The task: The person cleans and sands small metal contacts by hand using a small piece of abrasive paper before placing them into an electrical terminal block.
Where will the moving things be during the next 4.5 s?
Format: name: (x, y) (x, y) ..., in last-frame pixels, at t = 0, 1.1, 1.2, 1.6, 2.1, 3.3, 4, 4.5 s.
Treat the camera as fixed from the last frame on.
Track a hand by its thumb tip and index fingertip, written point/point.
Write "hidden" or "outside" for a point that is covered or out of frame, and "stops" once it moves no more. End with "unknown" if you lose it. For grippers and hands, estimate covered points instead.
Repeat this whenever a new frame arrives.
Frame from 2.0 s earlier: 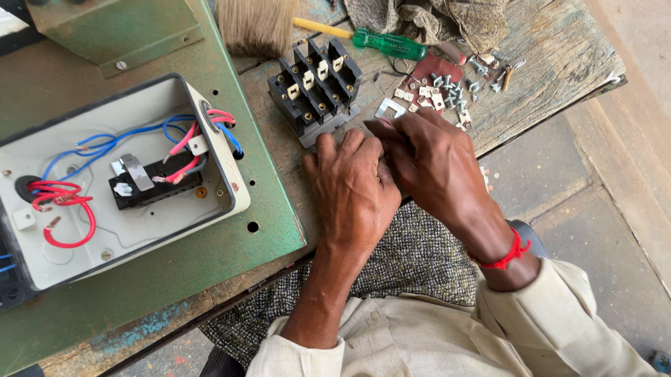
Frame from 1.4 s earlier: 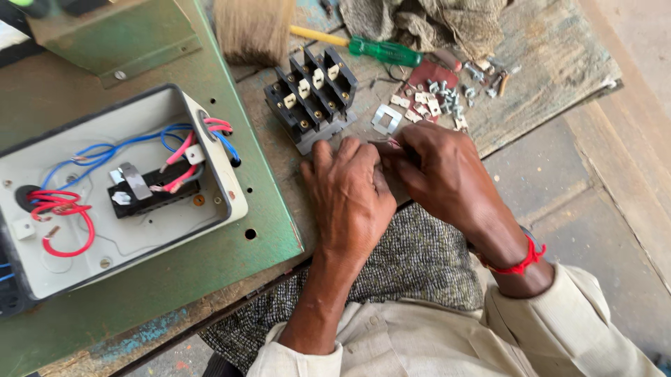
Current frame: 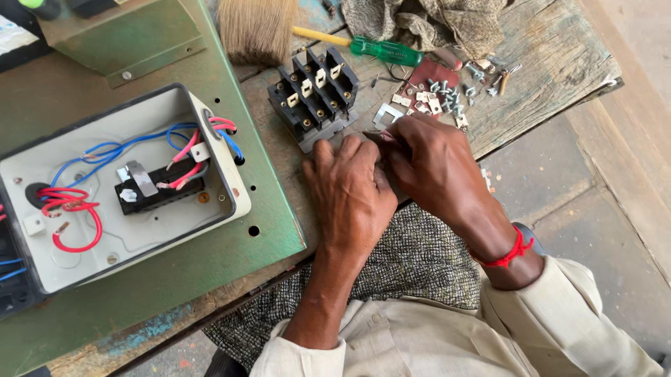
small reddish-brown piece of abrasive paper: (381, 139) (390, 148) (382, 138) (387, 138) (406, 137) (378, 131) stops
left hand: (375, 172)/(374, 161) (374, 169)/(372, 162) (374, 171)/(373, 159) (372, 169)/(370, 160) (377, 165)/(372, 150) (372, 161)/(370, 148) stops
right hand: (388, 148)/(396, 140) (392, 155)/(397, 148) (390, 150)/(400, 147) (391, 150)/(399, 145) (405, 151)/(412, 131) (385, 144)/(385, 131) (383, 149)/(392, 141) (384, 149)/(392, 143)

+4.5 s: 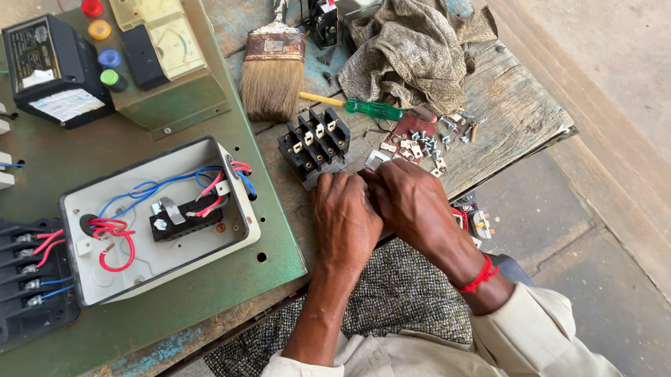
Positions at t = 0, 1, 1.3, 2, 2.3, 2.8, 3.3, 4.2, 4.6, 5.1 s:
right hand: (374, 187)/(381, 182) (373, 192)/(385, 188) (378, 179)/(375, 179) (369, 185)/(378, 183) (370, 189)/(379, 184) (366, 178)/(383, 182) (383, 189)/(397, 189) (374, 183)/(391, 184) stops

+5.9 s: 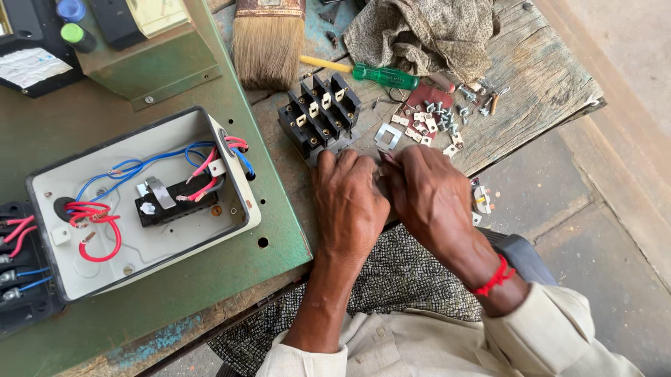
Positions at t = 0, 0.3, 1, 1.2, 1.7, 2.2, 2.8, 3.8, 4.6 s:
small reddish-brown piece of abrasive paper: (388, 160) (408, 155) (387, 150) (400, 148) (398, 150) (386, 151) (388, 152) (384, 146) (382, 155)
right hand: (384, 170)/(401, 166) (407, 161)/(410, 155) (384, 157)/(404, 159) (395, 157)/(412, 163) (395, 161)/(411, 166) (383, 158)/(404, 164) (384, 161)/(403, 163) (383, 157)/(401, 157) (376, 161)/(400, 171)

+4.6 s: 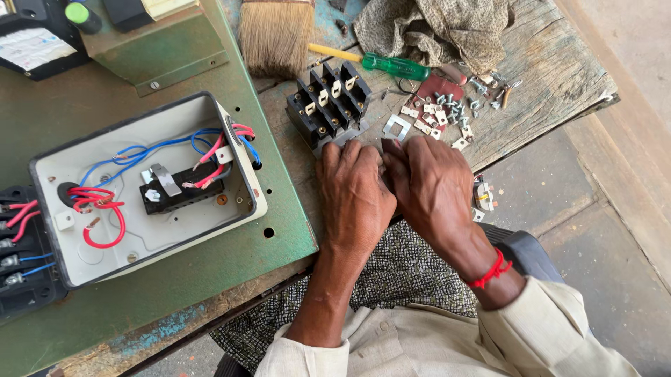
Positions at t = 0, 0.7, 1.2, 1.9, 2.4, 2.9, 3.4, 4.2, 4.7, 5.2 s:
small reddish-brown piece of abrasive paper: (391, 148) (390, 149) (427, 136) (389, 150) (381, 148) (382, 149) (380, 147) (385, 150) (389, 156) (423, 141)
left hand: (376, 172)/(378, 166) (372, 170)/(374, 166) (367, 176)/(373, 165) (379, 178)/(369, 153) (378, 175)/(373, 160) (380, 179)/(373, 163) (377, 182)/(373, 163) (376, 181)/(373, 161) (377, 180)/(375, 161) (372, 189)/(379, 155)
right hand: (384, 154)/(409, 165) (385, 156)/(405, 160) (421, 146)/(437, 150) (394, 160)/(404, 164) (390, 158)/(399, 162) (387, 162)/(398, 161) (386, 161)/(400, 160) (387, 161)/(404, 163) (388, 168)/(397, 160) (424, 152)/(428, 148)

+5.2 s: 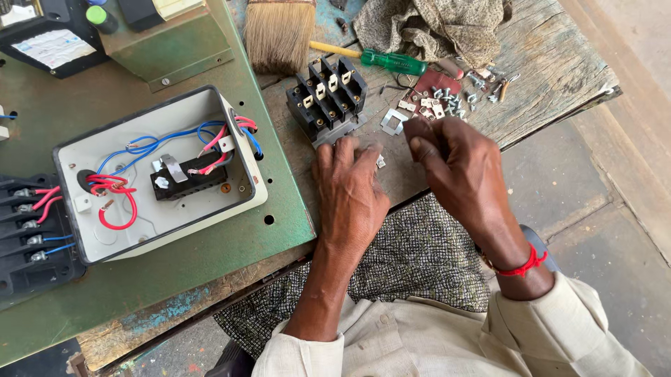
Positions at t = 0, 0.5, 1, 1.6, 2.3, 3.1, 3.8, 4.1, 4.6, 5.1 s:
small reddish-brown piece of abrasive paper: (417, 132) (406, 143) (388, 148) (387, 149) (386, 149) (382, 150) (378, 142) (377, 139) (386, 152) (382, 151)
left hand: (369, 180)/(375, 147) (371, 176)/(368, 162) (372, 179)/(372, 161) (377, 181)/(371, 162) stops
right hand: (418, 143)/(422, 139) (408, 154)/(414, 149) (387, 160)/(396, 144) (386, 159)/(395, 158) (386, 157)/(400, 165) (378, 160)/(392, 161) (378, 151)/(394, 157) (378, 149)/(379, 143) (385, 162)/(398, 167) (384, 164)/(393, 162)

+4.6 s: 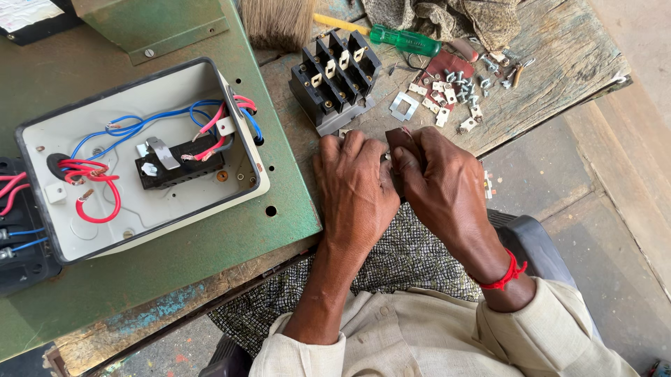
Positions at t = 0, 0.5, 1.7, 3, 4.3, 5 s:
small reddish-brown piece of abrasive paper: (401, 140) (397, 140) (393, 140) (442, 131) (390, 148) (392, 150)
small flat metal contact with a hole: (387, 156) hidden hidden (393, 158) (402, 150) (391, 163)
left hand: (389, 165)/(382, 152) (386, 167)/(384, 157) (385, 168)/(380, 163) (389, 169)/(389, 144) (378, 163)/(369, 130) (376, 156)/(374, 143)
right hand: (400, 151)/(412, 157) (399, 153)/(408, 152) (395, 153)/(409, 156) (442, 141)/(447, 142) (416, 152)/(417, 147) (410, 183)/(401, 162)

